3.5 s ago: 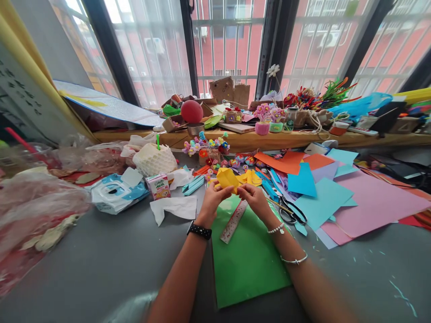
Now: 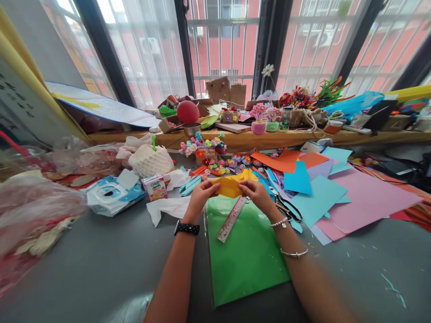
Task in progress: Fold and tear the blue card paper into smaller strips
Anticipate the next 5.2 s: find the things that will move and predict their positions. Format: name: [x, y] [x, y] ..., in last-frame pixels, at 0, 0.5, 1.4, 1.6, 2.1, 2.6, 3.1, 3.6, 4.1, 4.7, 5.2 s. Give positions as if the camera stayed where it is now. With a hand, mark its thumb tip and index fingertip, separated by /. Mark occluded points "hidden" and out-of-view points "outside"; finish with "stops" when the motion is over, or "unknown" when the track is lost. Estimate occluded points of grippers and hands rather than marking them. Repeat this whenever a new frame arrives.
small folded yellow paper: [228, 187] [228, 190] [231, 190] [230, 191] [230, 193] [230, 195] [231, 195] [232, 195] [232, 196] [233, 199] [227, 181]
left hand: [223, 185]/[220, 184] [224, 190]/[222, 184] [227, 187]/[225, 184] [227, 188]/[225, 187] [229, 189]/[227, 188] [230, 190]/[226, 190] [231, 191]/[229, 190] [231, 193]/[232, 191] [230, 193]/[229, 194] [233, 196]/[229, 199] [230, 185]/[227, 186]
right hand: [239, 186]/[237, 187] [237, 190]/[237, 189] [241, 188]/[234, 186] [239, 190]/[233, 188] [235, 189]/[234, 190] [235, 188]/[235, 192] [234, 190]/[235, 192] [236, 189]/[235, 193] [236, 189]/[238, 193] [239, 185]/[241, 195] [235, 188]/[235, 192]

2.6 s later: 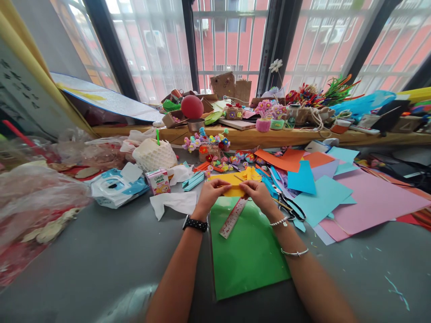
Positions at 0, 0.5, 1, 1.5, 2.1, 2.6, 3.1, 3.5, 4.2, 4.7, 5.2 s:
small folded yellow paper: [234, 191] [235, 191] [236, 192] [236, 192] [236, 195] [231, 178] [231, 179] [234, 185] [236, 186] [237, 187] [233, 188]
left hand: [234, 187]/[230, 186] [235, 187]/[233, 187] [235, 189]/[235, 188] [234, 189]/[232, 190] [237, 193]/[232, 195] [234, 182]/[231, 183] [239, 186]/[238, 186] [232, 184]/[230, 181] [232, 186]/[233, 182] stops

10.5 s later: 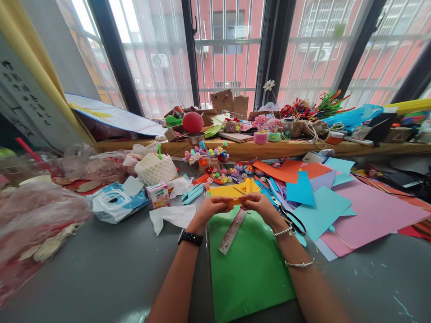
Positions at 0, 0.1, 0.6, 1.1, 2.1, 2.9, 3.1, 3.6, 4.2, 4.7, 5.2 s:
left hand: [232, 205]/[233, 200] [233, 206]/[233, 201] [235, 206]/[232, 200] [233, 205]/[229, 202] [229, 198]/[226, 200] [230, 200]/[228, 198] [227, 198]/[227, 197] [229, 200]/[229, 200] [230, 198]/[226, 199] [230, 197]/[226, 194] [232, 200]/[232, 198]
right hand: [242, 204]/[239, 199] [242, 204]/[239, 199] [236, 204]/[234, 203] [237, 200]/[238, 205] [237, 200]/[237, 203] [241, 199]/[239, 198] [239, 202]/[236, 198] [237, 201]/[239, 200] [240, 196]/[238, 196] [240, 196]/[240, 193] [237, 199]/[236, 201]

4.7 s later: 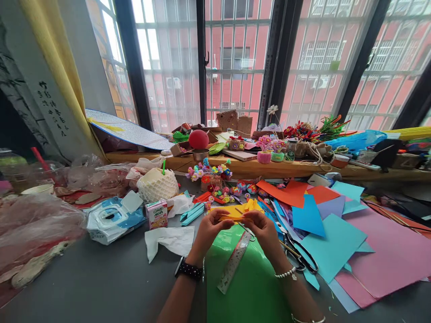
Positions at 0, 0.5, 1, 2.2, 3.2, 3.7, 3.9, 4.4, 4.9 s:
small folded yellow paper: [236, 219] [238, 224] [235, 226] [253, 211] hidden hidden hidden hidden hidden
plastic pack of card paper with green top sheet: [245, 284] [245, 284] [245, 284] [245, 284] [245, 284] [252, 289] [253, 290] [255, 286] [259, 285]
flat yellow paper sheet: [228, 211] [228, 211] [228, 211] [228, 211] [228, 211] [228, 211] [228, 211] [228, 211] [231, 193]
left hand: [233, 222]/[229, 217] [235, 225]/[235, 222] [233, 227]/[233, 229] [227, 232]/[226, 214] [234, 220]/[230, 208] [214, 219]/[211, 211] [215, 218]/[217, 218] [217, 224]/[217, 224] [214, 231]/[218, 229]
right hand: [244, 221]/[244, 217] [240, 224]/[240, 226] [240, 226]/[238, 229] [261, 220]/[260, 206] [238, 236]/[233, 230] [249, 230]/[243, 226] [240, 230]/[234, 225] [229, 224]/[233, 213] [229, 207]/[231, 197]

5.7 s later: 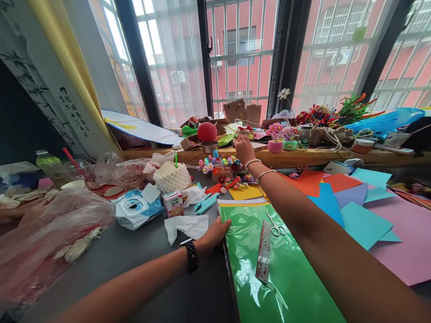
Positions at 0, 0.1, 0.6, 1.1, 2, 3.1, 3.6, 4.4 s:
plastic pack of card paper with green top sheet: [273, 265] [271, 263] [267, 265] [266, 267] [234, 244] [244, 258] [244, 266] [246, 275]
pink patterned ruler: [264, 252] [264, 252] [264, 252] [250, 252] [286, 234] stops
left hand: [232, 220]/[235, 216] [231, 220]/[234, 217] [234, 219]/[234, 217] [221, 216]/[224, 214] [203, 198]/[204, 201] [218, 213]/[222, 212] [221, 223]/[229, 220] [224, 233]/[236, 225]
right hand: [237, 145]/[233, 144] [234, 145]/[231, 144] [225, 158]/[216, 150] [254, 229]/[240, 224] [276, 194]/[264, 182] [258, 193]/[265, 201] [264, 196]/[265, 205] [275, 218]/[262, 212]

